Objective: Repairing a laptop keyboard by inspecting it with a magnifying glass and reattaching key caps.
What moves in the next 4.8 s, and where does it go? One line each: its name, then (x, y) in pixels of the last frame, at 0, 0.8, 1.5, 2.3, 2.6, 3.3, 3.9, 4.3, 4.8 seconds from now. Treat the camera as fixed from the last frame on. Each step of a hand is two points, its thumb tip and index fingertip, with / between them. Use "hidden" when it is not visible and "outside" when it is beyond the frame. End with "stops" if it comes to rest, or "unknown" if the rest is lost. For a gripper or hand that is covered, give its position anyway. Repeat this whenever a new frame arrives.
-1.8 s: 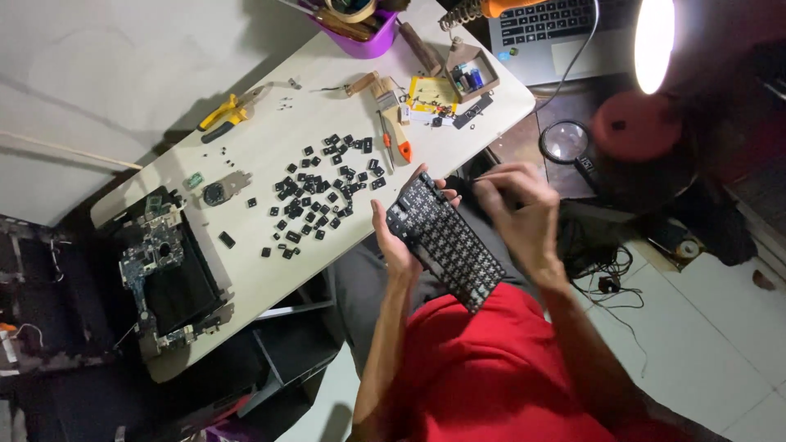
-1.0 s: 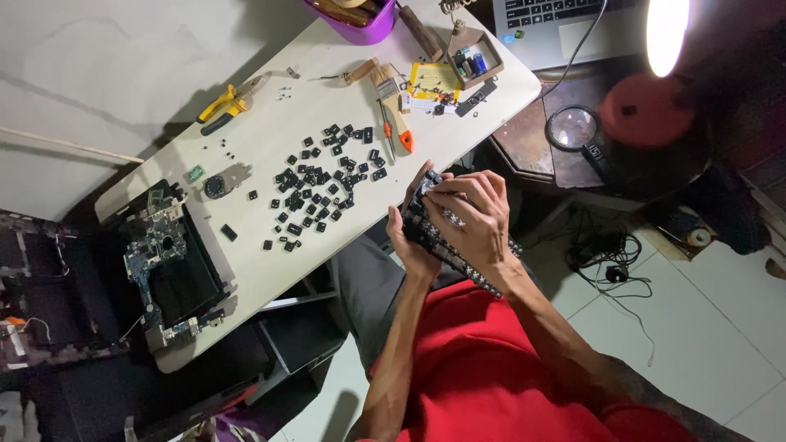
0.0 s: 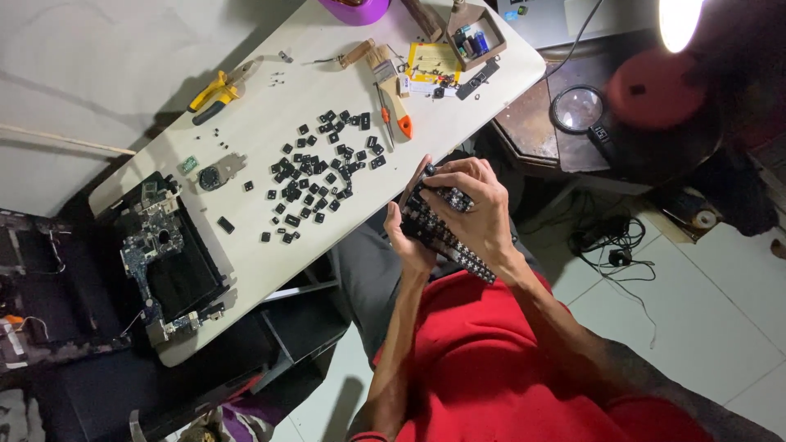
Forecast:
black laptop keyboard: (451, 231) (449, 238) (451, 243) (455, 242) (454, 243) (465, 240) stops
left hand: (388, 197)/(415, 158) (390, 221)/(410, 204) (426, 201)/(417, 185) (430, 200)/(429, 190) (429, 200)/(428, 192) (433, 197)/(432, 187) (439, 202)/(439, 191) stops
right hand: (423, 193)/(427, 184) (427, 198)/(429, 191) (427, 196)/(432, 189) (436, 197)/(440, 191) (435, 199)/(439, 193) (435, 201)/(442, 176) (436, 201)/(441, 189) stops

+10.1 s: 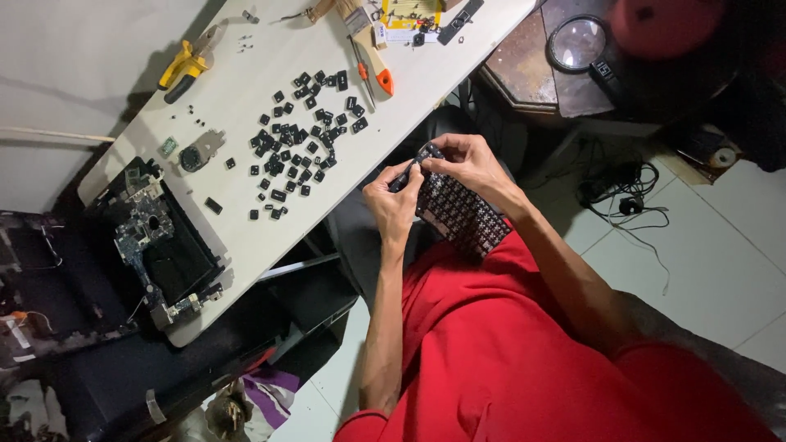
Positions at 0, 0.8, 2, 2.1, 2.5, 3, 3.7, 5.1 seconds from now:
right hand: (419, 166)/(420, 155) (424, 163)/(430, 155) (422, 157)/(429, 156) (423, 161)/(429, 157) (420, 163)/(429, 132) (423, 166)/(423, 150) (422, 164)/(422, 154) (424, 165)/(426, 159)

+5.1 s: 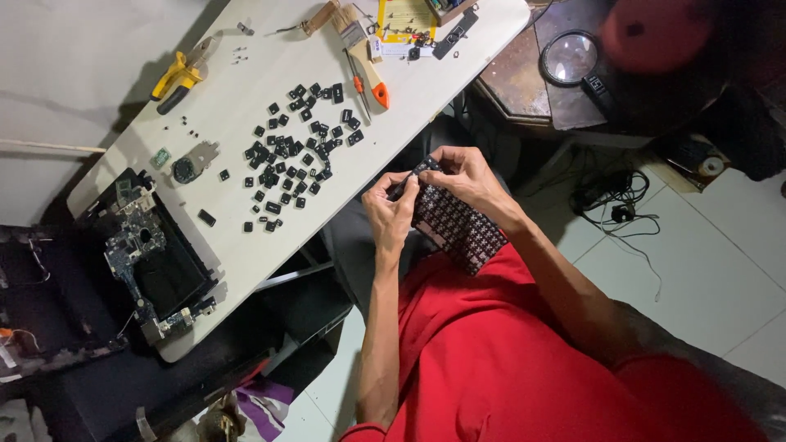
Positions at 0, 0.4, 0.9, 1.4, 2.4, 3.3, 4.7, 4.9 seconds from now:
black laptop keyboard: (450, 219) (451, 217) (453, 219) (447, 220) (446, 223) (447, 222) (451, 212) (430, 209)
black key cap: hidden hidden hidden hidden (414, 170) (415, 171) (415, 89) (415, 89)
left hand: (413, 178)/(416, 174) (414, 176)/(416, 171) (416, 178)/(415, 172) (410, 178)/(412, 172) (412, 176)/(413, 168) (407, 175)/(413, 165) (409, 169)/(423, 141) (371, 159)/(400, 127)
right hand: (419, 179)/(420, 172) (420, 175)/(421, 164) (419, 173)/(424, 168) (415, 178)/(416, 150) (424, 177)/(421, 171) (420, 178)/(419, 166) (581, 89)/(605, 63) (593, 95)/(604, 83)

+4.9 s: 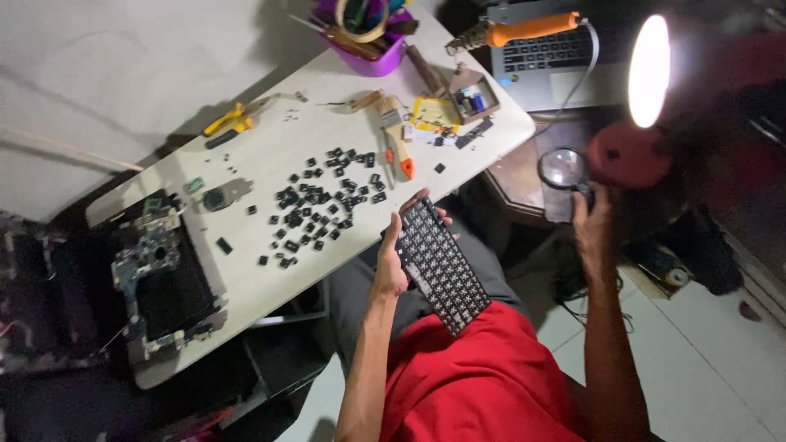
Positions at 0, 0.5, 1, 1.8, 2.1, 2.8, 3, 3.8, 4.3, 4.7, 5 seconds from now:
black laptop keyboard: (438, 264) (419, 239) (415, 239) (415, 241) (415, 241) (413, 240) (414, 241) (412, 236) (405, 240) (397, 249) (400, 249)
black magnifying glass: (566, 173) (492, 177) (414, 197) (409, 194) (409, 195) (408, 194) (408, 195) (407, 197) (543, 173) (562, 182) (562, 181)
left hand: (395, 213)/(422, 191) (354, 160)/(430, 154) (343, 156)/(421, 151) (347, 159)/(354, 153) (348, 161)/(349, 153) (351, 161)/(350, 152) (349, 157)/(350, 153) (348, 159)/(353, 158) (345, 156)/(424, 157) (328, 173)/(403, 168) (319, 181)/(336, 180)
right hand: (578, 194)/(587, 187) (506, 200)/(516, 188) (438, 217)/(446, 198) (435, 213)/(443, 195) (437, 213)/(445, 195) (433, 214)/(442, 195) (435, 214)/(444, 197) (435, 217)/(443, 197) (563, 193)/(569, 179) (575, 199)/(591, 185) (428, 163)/(429, 157)

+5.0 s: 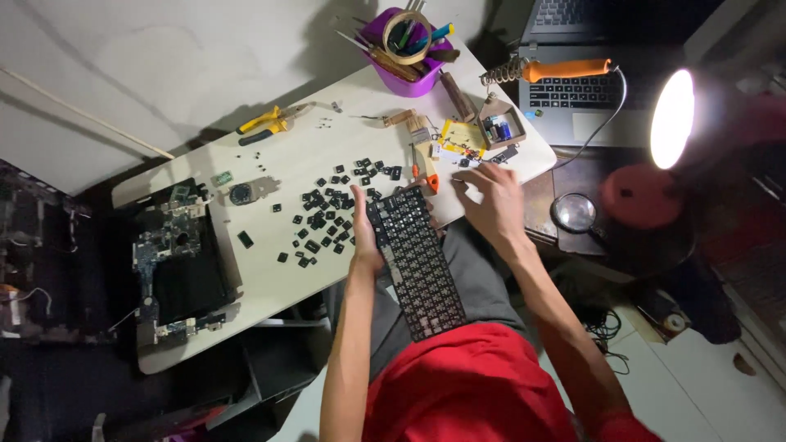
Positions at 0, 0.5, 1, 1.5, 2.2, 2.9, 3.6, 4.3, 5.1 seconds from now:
black laptop keyboard: (415, 263) (416, 263) (413, 265) (422, 261) (422, 274) (380, 241) (351, 208) (346, 205) (349, 201)
thin metal tool with orange grip: (415, 169) (427, 169) (444, 168) (451, 230) (464, 237) (470, 214) (472, 208) stops
left hand: (348, 188)/(360, 190) (352, 185)/(354, 184) (345, 184)/(357, 187) (366, 180)/(420, 173) (399, 176)/(460, 190) (403, 263)/(425, 250) (417, 220)/(414, 210) (416, 234)/(414, 216) (420, 223)/(416, 210)
right hand: (454, 183)/(456, 177) (418, 166)/(427, 172) (438, 158)/(437, 154) (427, 220)/(429, 215) (442, 225)/(446, 235) (450, 212)/(451, 232) (469, 217)/(464, 201) (458, 208)/(455, 203) (460, 208)/(456, 204)

